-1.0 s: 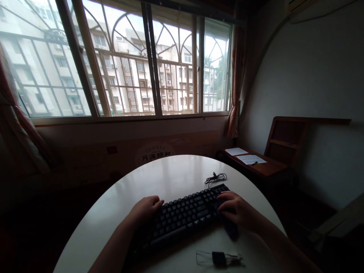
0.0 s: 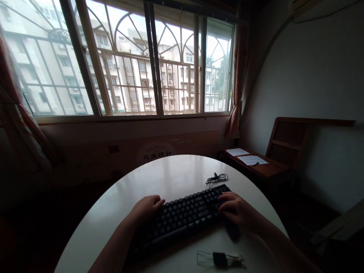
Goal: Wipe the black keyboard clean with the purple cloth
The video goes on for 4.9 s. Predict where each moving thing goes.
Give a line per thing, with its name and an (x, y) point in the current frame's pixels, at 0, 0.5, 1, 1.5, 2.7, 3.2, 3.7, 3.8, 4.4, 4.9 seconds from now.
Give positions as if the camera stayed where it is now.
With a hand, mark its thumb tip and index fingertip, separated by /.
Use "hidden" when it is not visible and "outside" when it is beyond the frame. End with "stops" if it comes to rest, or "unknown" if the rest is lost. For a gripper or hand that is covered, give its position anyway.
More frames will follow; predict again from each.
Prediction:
right hand: (225, 213)/(220, 213) (225, 214)/(219, 213) (226, 214)/(222, 216) (225, 214)/(221, 215) (225, 214)/(220, 214) (225, 214)/(220, 214) (227, 213)/(222, 214) (227, 213)/(223, 215) (225, 214)/(221, 215) (230, 205)/(226, 206)

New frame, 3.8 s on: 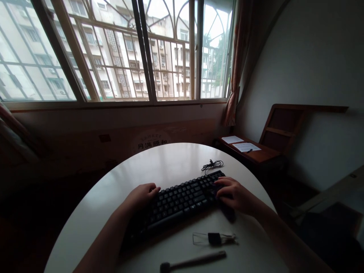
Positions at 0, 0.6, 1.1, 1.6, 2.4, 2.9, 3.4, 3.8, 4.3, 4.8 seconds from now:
right hand: (222, 198)/(217, 200) (220, 198)/(216, 200) (225, 190)/(221, 192) (222, 199)/(216, 195) stops

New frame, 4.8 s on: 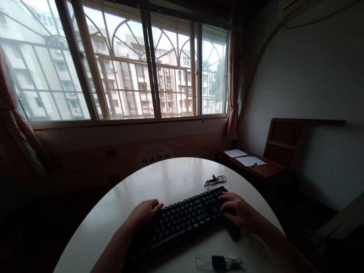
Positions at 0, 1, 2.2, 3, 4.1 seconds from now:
purple cloth: (231, 223) (230, 222) (237, 221) (238, 219) (233, 221)
right hand: (225, 215)/(221, 214) (224, 214)/(220, 214) (232, 210)/(229, 211) (240, 209)/(236, 207) (235, 212)/(229, 208)

